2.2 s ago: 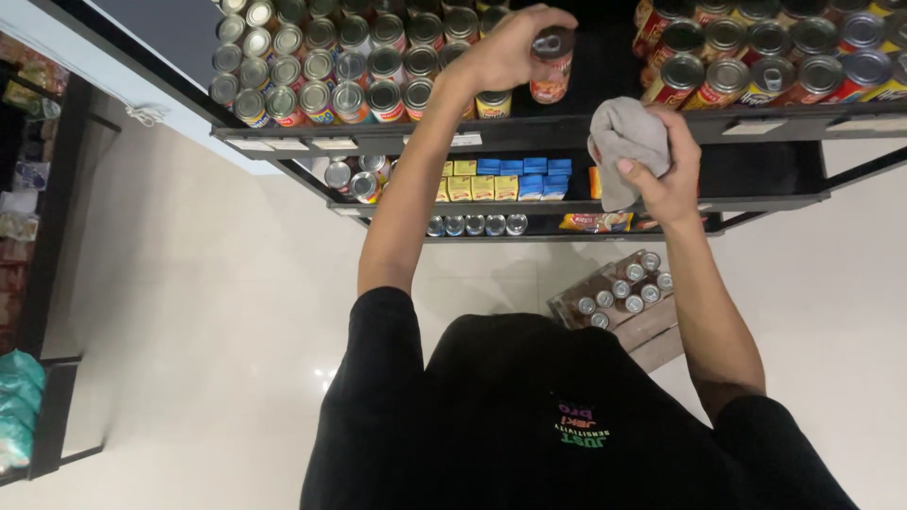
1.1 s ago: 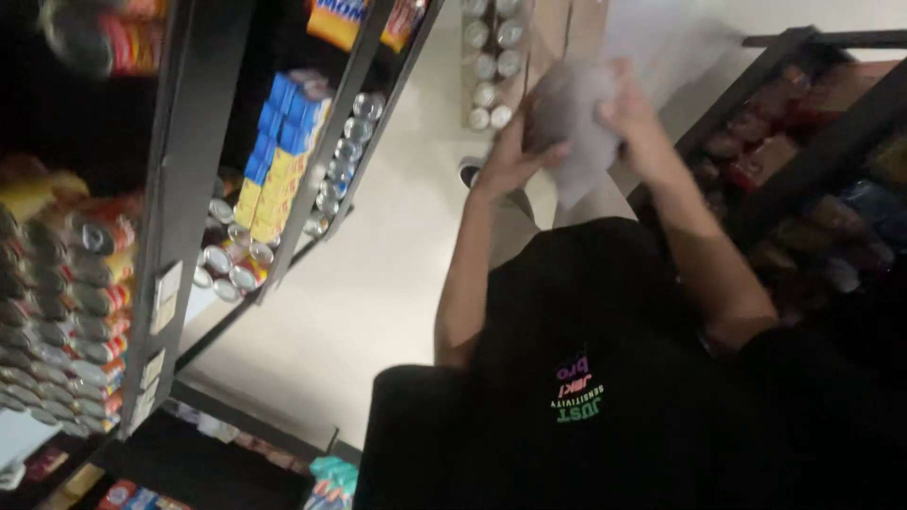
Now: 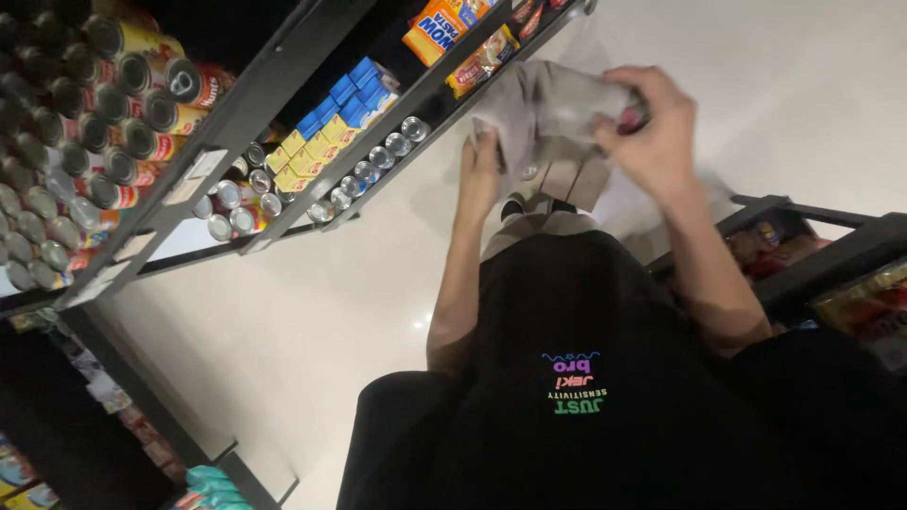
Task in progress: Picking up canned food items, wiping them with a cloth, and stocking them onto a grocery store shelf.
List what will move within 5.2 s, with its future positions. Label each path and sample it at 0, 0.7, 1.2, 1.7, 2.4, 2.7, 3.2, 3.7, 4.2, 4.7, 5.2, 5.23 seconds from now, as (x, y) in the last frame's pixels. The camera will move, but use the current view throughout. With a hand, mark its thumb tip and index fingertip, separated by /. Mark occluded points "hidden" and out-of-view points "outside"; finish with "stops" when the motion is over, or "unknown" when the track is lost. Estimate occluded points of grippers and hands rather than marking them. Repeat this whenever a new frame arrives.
grey cloth: (550, 113) (533, 110) (541, 133) (559, 154) (578, 128) (585, 128) (644, 100) (597, 155) (630, 189) (567, 116) (393, 180) (386, 187)
red Hunt's can: (534, 165) (534, 165) (534, 165) (534, 165) (534, 165) (534, 165) (534, 165) (534, 165) (528, 162) (519, 157) (410, 211) (408, 211)
left hand: (490, 135)/(503, 144) (544, 147)/(494, 114) (488, 104)/(498, 107) (539, 148)/(526, 113) (566, 154)/(559, 122) (579, 184)/(562, 134) (545, 180)/(554, 166) (553, 166)/(569, 154) (516, 175)/(519, 146) (505, 171)/(504, 147) (368, 203)/(395, 185) (372, 199)/(393, 182)
right hand: (608, 125)/(605, 78) (524, 189)/(512, 136) (537, 189)/(579, 93) (554, 169)/(581, 135) (550, 131)/(583, 65) (553, 150)/(605, 64) (622, 97)/(668, 54) (586, 163)/(606, 123) (619, 196)/(636, 163) (553, 145)/(556, 98) (401, 221)/(382, 181) (394, 231)/(377, 191)

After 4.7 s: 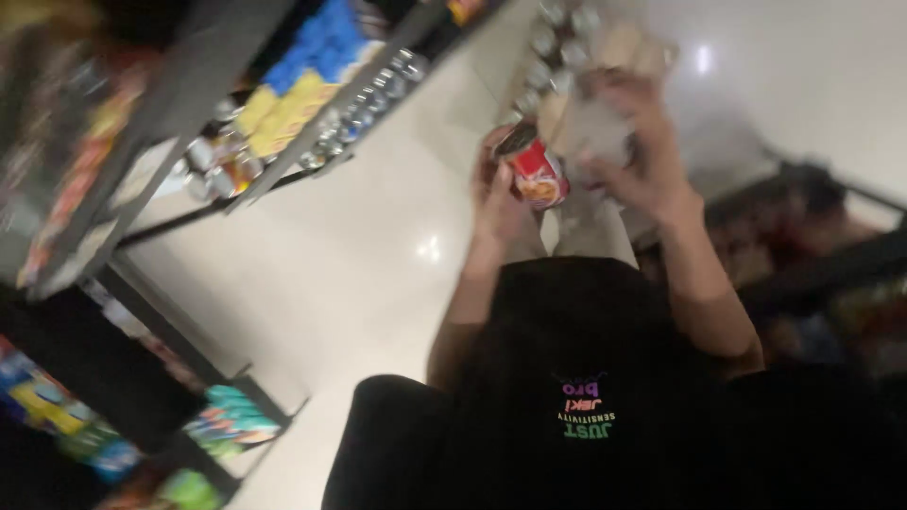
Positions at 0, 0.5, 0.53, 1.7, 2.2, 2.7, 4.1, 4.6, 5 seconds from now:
grey cloth: (602, 127) (365, 217) (355, 224) (105, 76) (138, 70) (349, 34) (495, 205) (320, 330) (277, 364)
red Hunt's can: (531, 166) (383, 233) (380, 231) outside outside hidden hidden hidden (162, 256)
red Hunt's can: (520, 130) (520, 130) (520, 130) (520, 130) (520, 130) (520, 130) hidden (346, 289) (339, 298)
left hand: (511, 174)/(513, 138) (338, 206)/(373, 179) (342, 204)/(371, 173) (63, 40)/outside (79, 10)/outside (175, 51)/outside (457, 204)/(455, 167) (277, 275)/(311, 247) (251, 288)/(278, 254)
right hand: (577, 161)/(592, 101) (375, 260)/(349, 216) (366, 272)/(343, 226) (126, 78)/outside (151, 82)/(5, 30) (359, 60)/outside (497, 245)/(486, 205) (340, 362)/(305, 333) (303, 369)/(257, 384)

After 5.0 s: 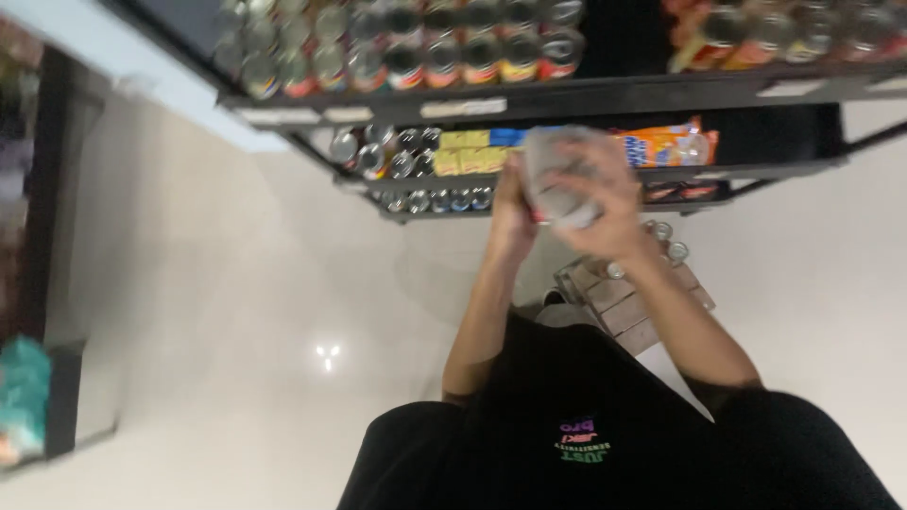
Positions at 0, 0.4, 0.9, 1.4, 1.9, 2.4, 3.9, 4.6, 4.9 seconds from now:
grey cloth: (561, 177) (573, 174) (857, 255) outside (741, 184) (814, 64) (782, 153) outside outside
red Hunt's can: (539, 207) (482, 170) (740, 160) (692, 165) (635, 172) outside hidden hidden hidden
left hand: (503, 151)/(528, 148) (458, 146)/(487, 148) (702, 162)/(704, 169) (754, 230)/(767, 207) (636, 152)/(627, 107) (602, 1)/outside (583, 24)/outside outside (837, 458)/(835, 444)
right hand: (545, 206)/(543, 178) (565, 233)/(555, 173) (833, 306)/(838, 233) outside (741, 206)/(769, 141) (792, 87)/outside (794, 173)/(816, 135) outside (825, 503)/outside

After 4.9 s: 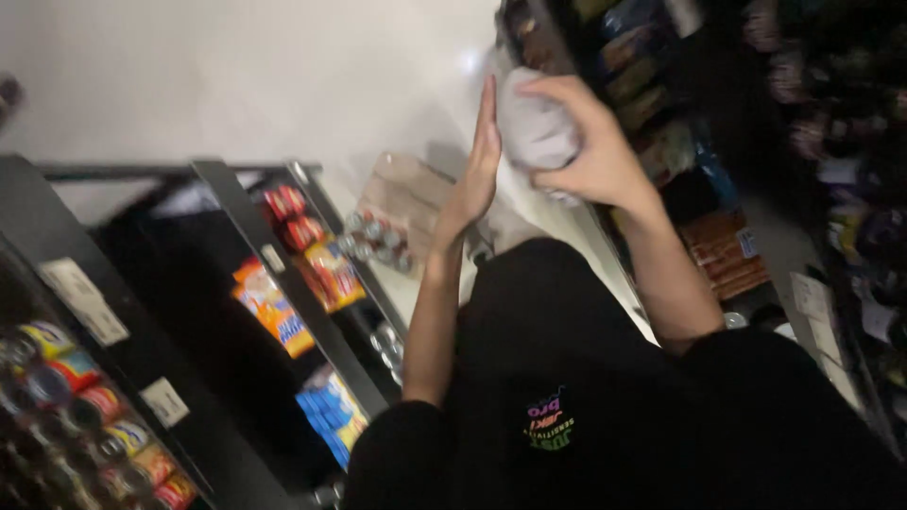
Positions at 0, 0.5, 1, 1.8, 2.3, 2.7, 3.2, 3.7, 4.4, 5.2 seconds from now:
grey cloth: (539, 125) (548, 131) (549, 163) (374, 426) outside outside outside outside outside (462, 273)
red Hunt's can: hidden hidden (455, 205) (413, 421) outside outside outside outside outside hidden
left hand: (494, 133)/(492, 89) (476, 193)/(454, 183) (478, 201)/(453, 186) (381, 455)/(384, 424) outside outside outside outside (162, 475)/(167, 492) (448, 342)/(435, 328)
right hand: (538, 181)/(526, 96) (553, 161)/(533, 114) (559, 185)/(533, 150) (410, 451)/(353, 440) outside outside outside outside outside (480, 306)/(433, 260)

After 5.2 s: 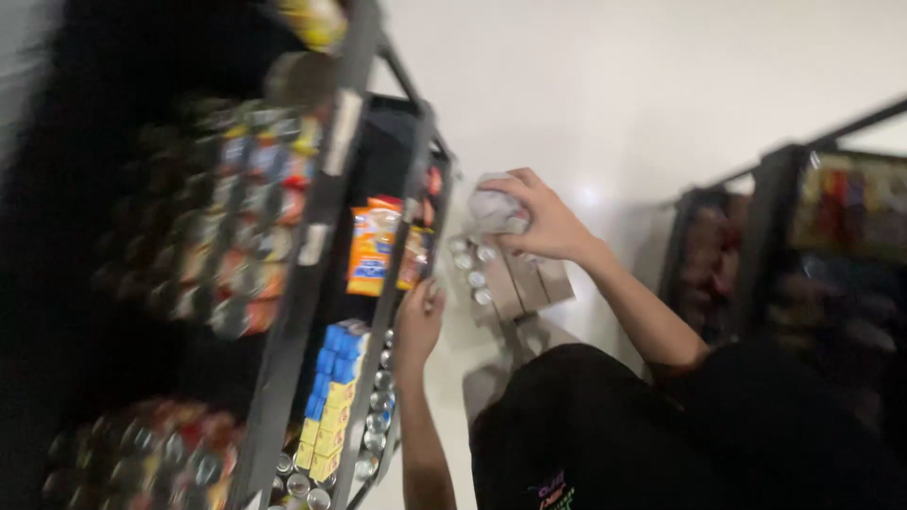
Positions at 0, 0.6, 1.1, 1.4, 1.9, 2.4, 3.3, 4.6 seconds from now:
grey cloth: (496, 207) (639, 289) (626, 255) (561, 211) (596, 162) (584, 155) (548, 171) (494, 257)
red Hunt's can: (482, 297) (500, 288) (521, 270) (519, 219) (557, 180) (540, 144) (522, 108) (447, 226)
left hand: (442, 292)/(436, 281) (524, 307)/(502, 293) (535, 283)/(519, 255) (517, 225)/(515, 208) (552, 163)/(562, 156) (534, 126)/(550, 107) (501, 105)/(518, 69) (443, 225)/(437, 186)
right hand: (495, 245)/(481, 184) (627, 303)/(633, 270) (610, 278)/(618, 236) (543, 242)/(562, 178) (563, 208)/(595, 142) (545, 200)/(579, 120) (512, 231)/(543, 130) (478, 326)/(486, 221)

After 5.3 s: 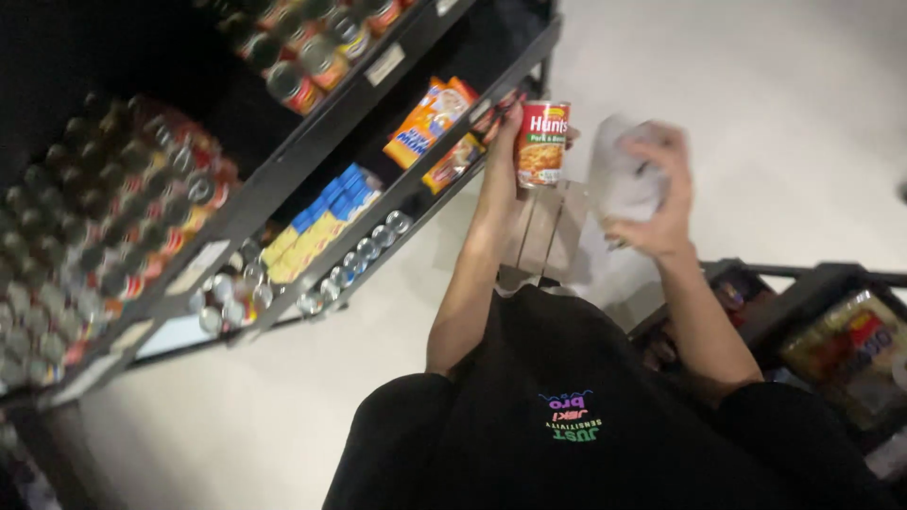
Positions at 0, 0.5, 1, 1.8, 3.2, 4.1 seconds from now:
grey cloth: (625, 177) (543, 174) (549, 190) (559, 191) (372, 212) (178, 132)
red Hunt's can: (541, 143) (504, 183) (513, 200) (525, 196) (292, 216) (19, 25)
left hand: (515, 104)/(544, 104) (513, 159)/(508, 147) (527, 166)/(504, 174) (545, 158)/(520, 166) (285, 213)/(262, 196) (54, 34)/(14, 6)
right hand: (589, 220)/(618, 142) (520, 209)/(536, 146) (528, 226)/(548, 166) (538, 222)/(559, 165) (383, 259)/(356, 189) (228, 165)/(124, 108)

